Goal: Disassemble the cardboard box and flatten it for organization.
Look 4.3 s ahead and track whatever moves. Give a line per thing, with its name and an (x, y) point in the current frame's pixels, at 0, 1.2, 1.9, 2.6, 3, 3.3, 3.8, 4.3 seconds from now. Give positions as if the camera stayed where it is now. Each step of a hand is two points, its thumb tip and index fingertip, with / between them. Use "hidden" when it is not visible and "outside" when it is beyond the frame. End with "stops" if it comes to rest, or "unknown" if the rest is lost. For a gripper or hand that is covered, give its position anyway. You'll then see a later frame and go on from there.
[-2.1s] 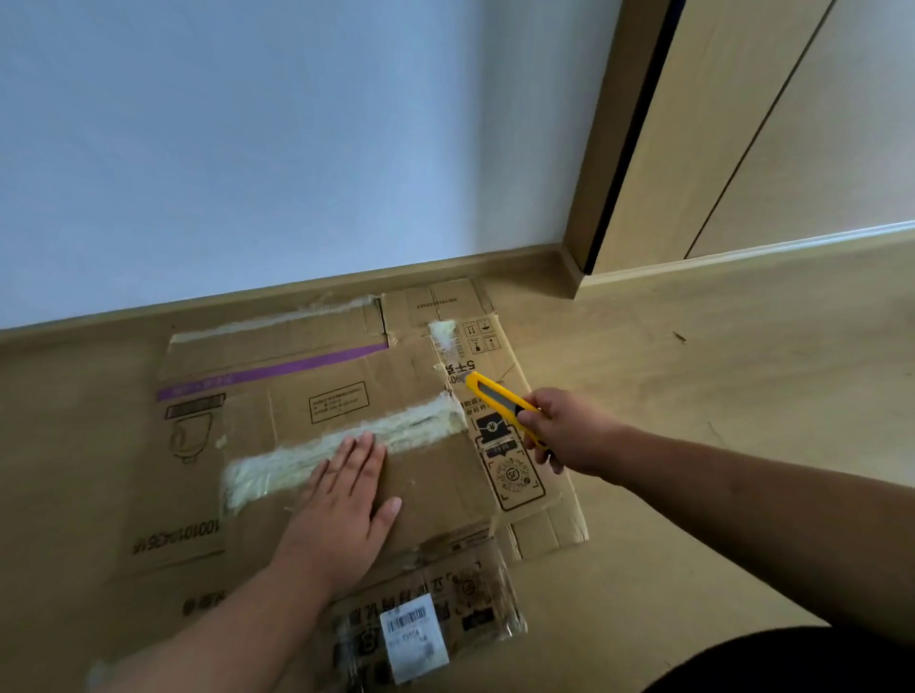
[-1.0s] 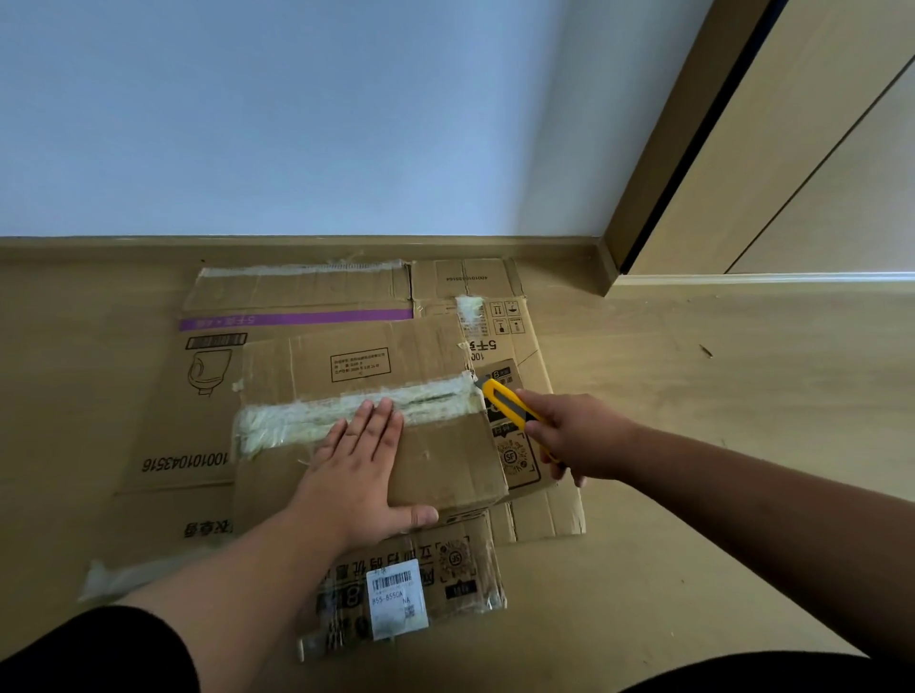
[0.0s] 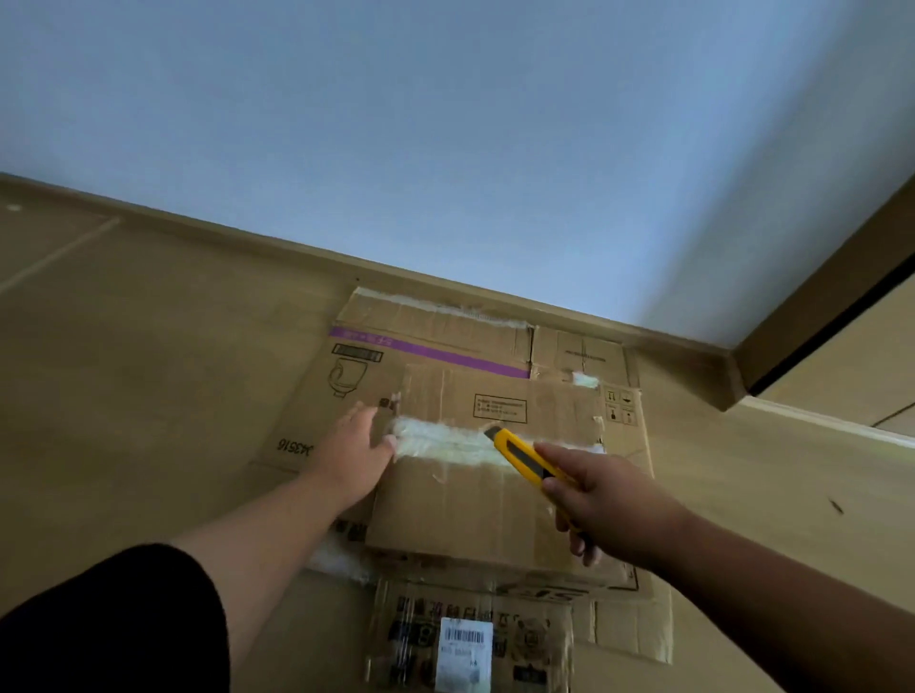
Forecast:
yellow utility knife: (532, 464) (397, 447) (388, 486) (414, 483) (443, 434) (441, 433) (433, 430) (455, 438)
left hand: (393, 435)/(376, 401) (402, 517)/(376, 438) (396, 525)/(373, 441) (397, 519)/(374, 438) (400, 462)/(384, 430) (406, 453)/(397, 436) (410, 445)/(408, 426) (414, 452)/(413, 431)
right hand: (545, 481)/(526, 430) (417, 486)/(416, 468) (402, 517)/(401, 498) (415, 502)/(412, 452) (466, 436)/(450, 422) (463, 431)/(447, 417) (465, 429)/(440, 411) (491, 439)/(461, 414)

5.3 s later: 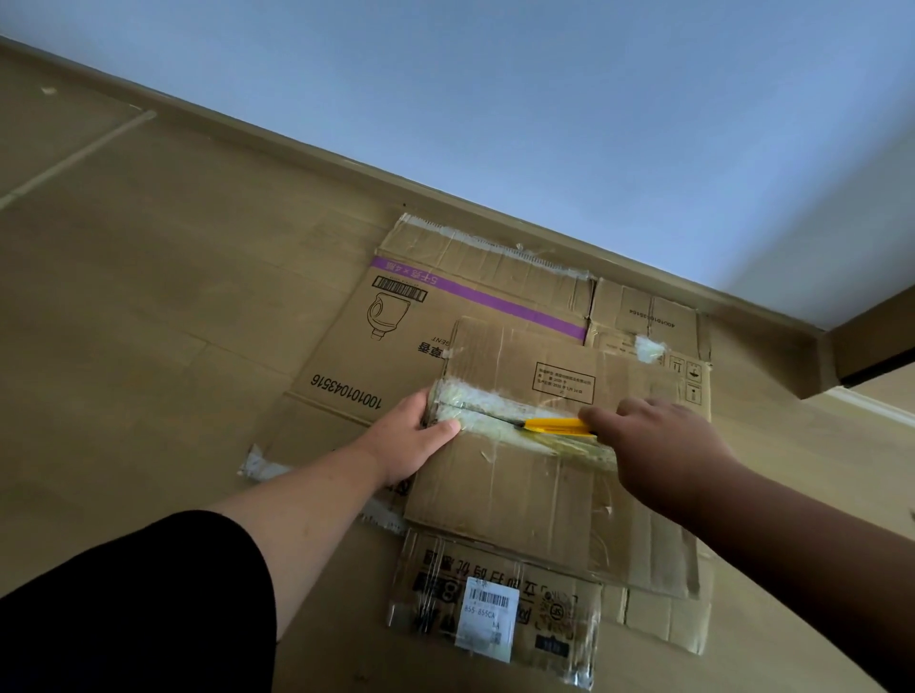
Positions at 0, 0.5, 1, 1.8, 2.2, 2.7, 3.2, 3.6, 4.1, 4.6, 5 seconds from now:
yellow utility knife: (563, 426) (663, 461) (768, 509) (776, 527) (829, 464) (754, 631) (744, 662) (759, 670) stops
SF Express cardboard box: (550, 450) (550, 450) (550, 450) (550, 450) (555, 448) (542, 458) (544, 459) (548, 466) (542, 483) (544, 490) (546, 501)
left hand: (462, 421)/(449, 388) (462, 420)/(445, 388) (466, 432)/(455, 406) (495, 443)/(505, 408) (553, 458)/(539, 448) (561, 461)/(533, 450) (561, 465)/(531, 454) (562, 463)/(530, 458) (564, 483)/(530, 480) (562, 505)/(530, 495) (568, 550)/(532, 522)
right hand: (610, 434)/(571, 392) (694, 471)/(661, 419) (777, 510)/(750, 458) (761, 533)/(753, 535) (806, 479)/(796, 483) (744, 641)/(745, 664) (745, 642)/(765, 678) (638, 456)/(647, 426) (606, 489)/(625, 400) (625, 503)/(630, 400) (630, 518)/(630, 454)

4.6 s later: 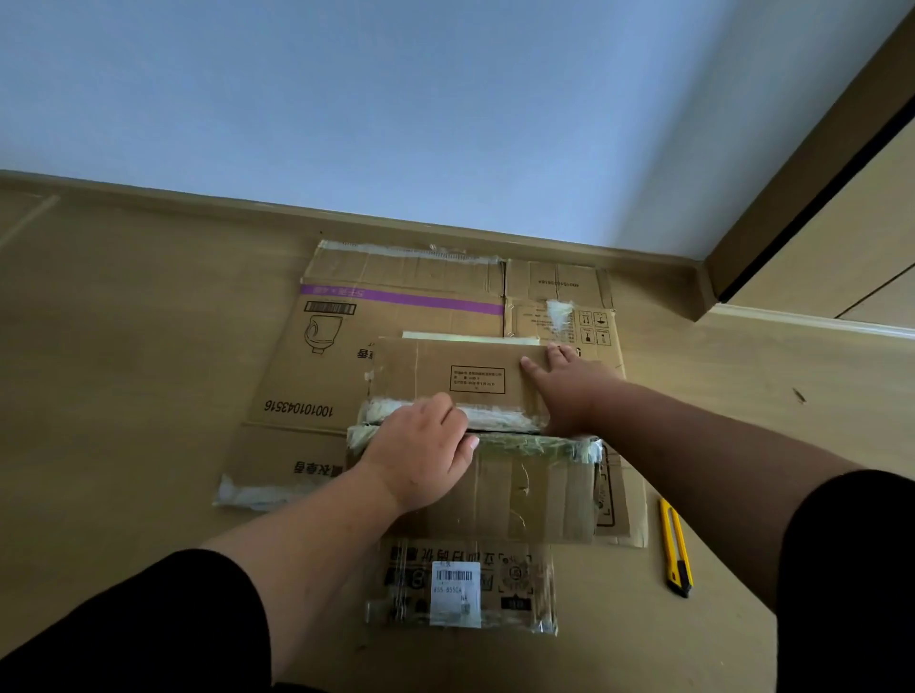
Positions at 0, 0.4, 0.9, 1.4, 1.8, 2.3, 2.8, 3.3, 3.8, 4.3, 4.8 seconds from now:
SF Express cardboard box: (476, 440) (475, 451) (466, 481) (469, 511) (472, 496) (470, 489) (472, 484) (479, 480) (473, 487) (466, 476) (461, 479)
left hand: (472, 437)/(451, 439) (474, 464)/(450, 456) (413, 553)/(396, 529) (413, 623)/(415, 485) (418, 607)/(419, 480) (488, 479)/(479, 445) (568, 442)/(569, 394) (559, 419)/(573, 397) (549, 447)/(554, 402) (382, 426)/(345, 369) (357, 424)/(365, 416)
right hand: (536, 430)/(524, 348) (535, 437)/(529, 390) (519, 537)/(514, 483) (519, 647)/(504, 503) (507, 618)/(505, 495) (542, 492)/(542, 473) (571, 446)/(566, 444) (577, 445)/(568, 447) (570, 451)/(576, 432) (466, 441)/(473, 381) (370, 423)/(367, 377)

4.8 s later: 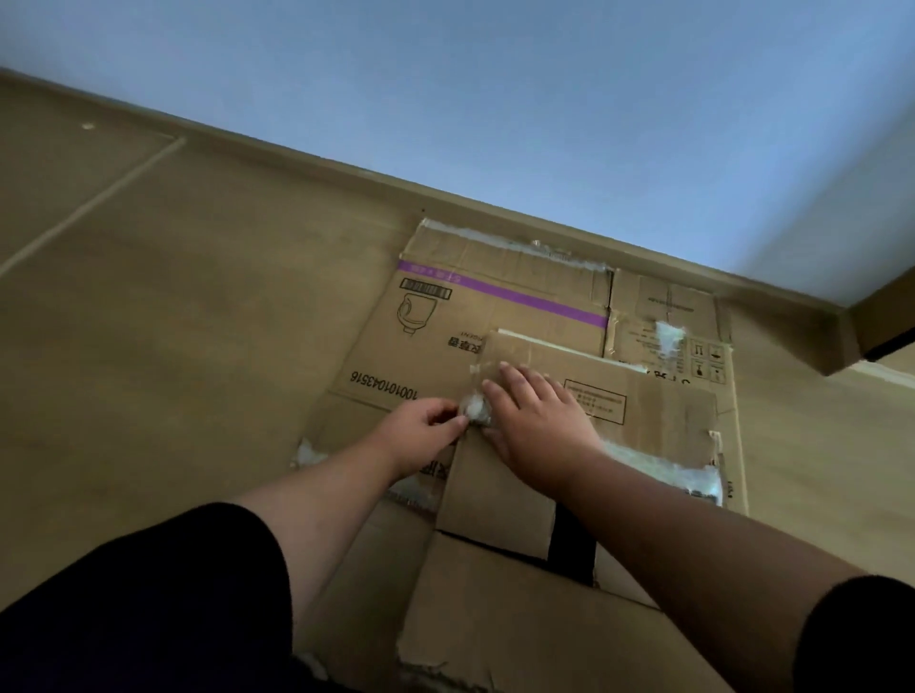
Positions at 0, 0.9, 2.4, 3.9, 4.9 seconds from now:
SF Express cardboard box: (575, 507) (578, 512) (592, 484) (601, 449) (667, 463)
left hand: (462, 419)/(469, 412) (471, 418)/(472, 421) (476, 396)/(476, 385) (596, 406)/(557, 327) (509, 308)/(509, 298)
right hand: (483, 423)/(484, 372) (501, 440)/(496, 405) (553, 395)/(520, 355) (619, 407)/(664, 344) (852, 402)/(826, 394)

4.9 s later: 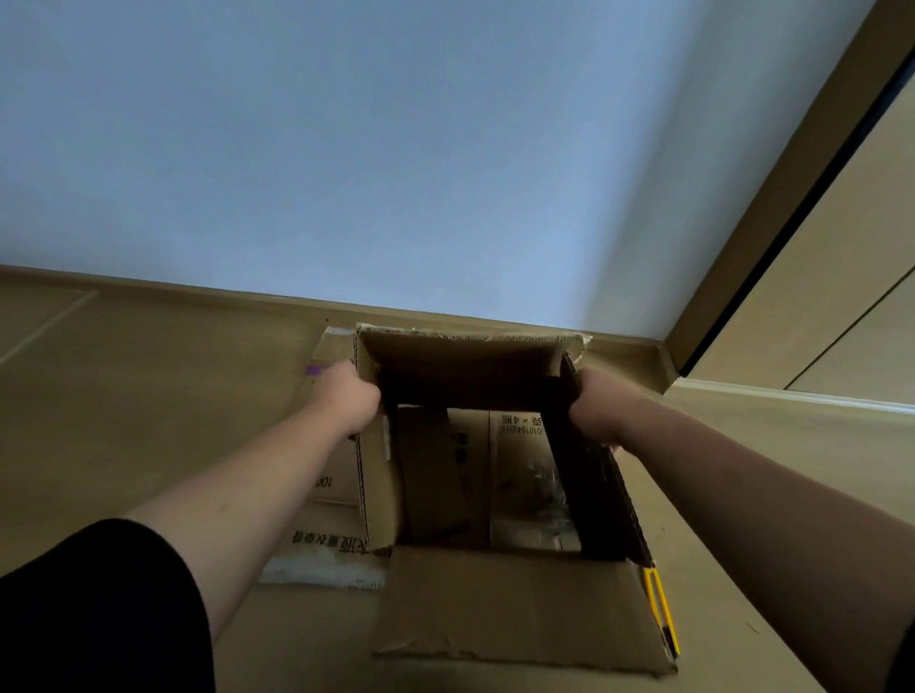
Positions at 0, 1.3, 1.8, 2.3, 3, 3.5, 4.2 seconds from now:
SF Express cardboard box: (486, 479) (447, 480) (453, 507) (456, 500) (467, 502) (459, 522) (448, 460)
left hand: (360, 392)/(360, 385) (311, 553)/(306, 573) (346, 569)/(341, 568) (407, 562)/(414, 518) (408, 521)/(407, 503) (351, 507)/(311, 506) (336, 447)/(311, 450)
right hand: (582, 409)/(573, 408) (491, 593)/(471, 523) (474, 660)/(461, 573) (485, 590)/(492, 535) (508, 569)/(517, 530) (564, 561)/(588, 568) (552, 462)/(577, 466)

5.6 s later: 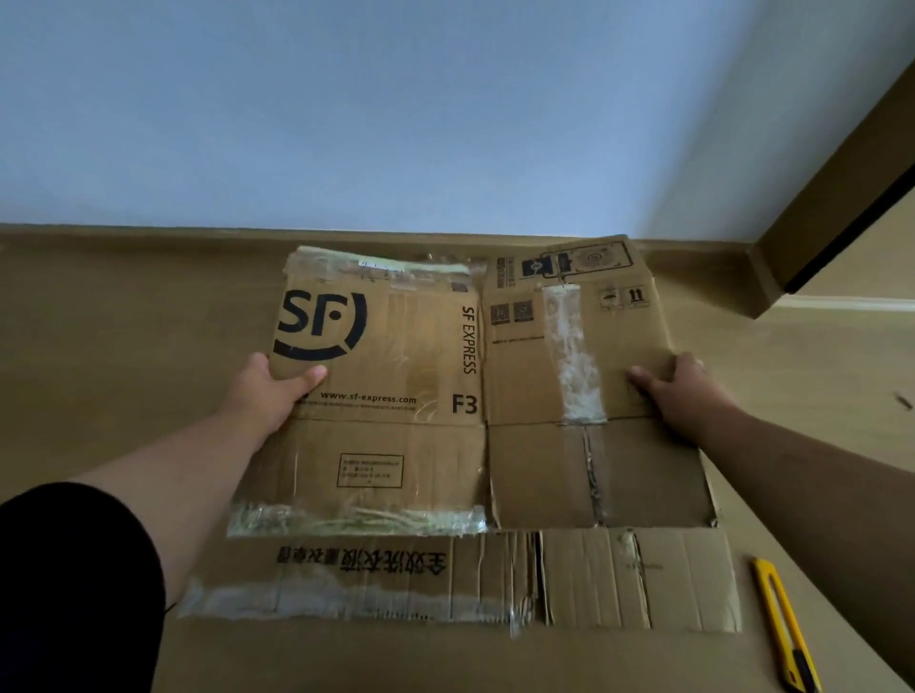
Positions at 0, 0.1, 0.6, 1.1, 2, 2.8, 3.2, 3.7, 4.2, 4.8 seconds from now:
yellow utility knife: (786, 630) (786, 630) (786, 630) (786, 630) (786, 630) (786, 630) (826, 668) (799, 687) outside (535, 560)
SF Express cardboard box: (476, 383) (480, 384) (473, 445) (468, 419) (509, 415) (561, 411) stops
large flattened cardboard with purple stripe: (465, 569) (465, 569) (465, 569) (465, 569) (522, 277) (570, 280) (559, 279) stops
left hand: (325, 365)/(287, 366) (332, 370)/(295, 372) (333, 434)/(298, 437) (319, 438)/(267, 439) (340, 433)/(277, 445) (441, 455)/(378, 412) (498, 516)/(470, 461) (501, 599)/(480, 537) (525, 620)/(516, 576) (507, 522)/(509, 529)
right hand: (632, 365)/(669, 371) (635, 380)/(670, 388) (617, 456)/(654, 469) (608, 451)/(654, 429) (701, 459)/(741, 494) (771, 500)/(792, 501) (796, 668)/(821, 669) outside (685, 680)/(675, 680) (556, 562)/(538, 571)

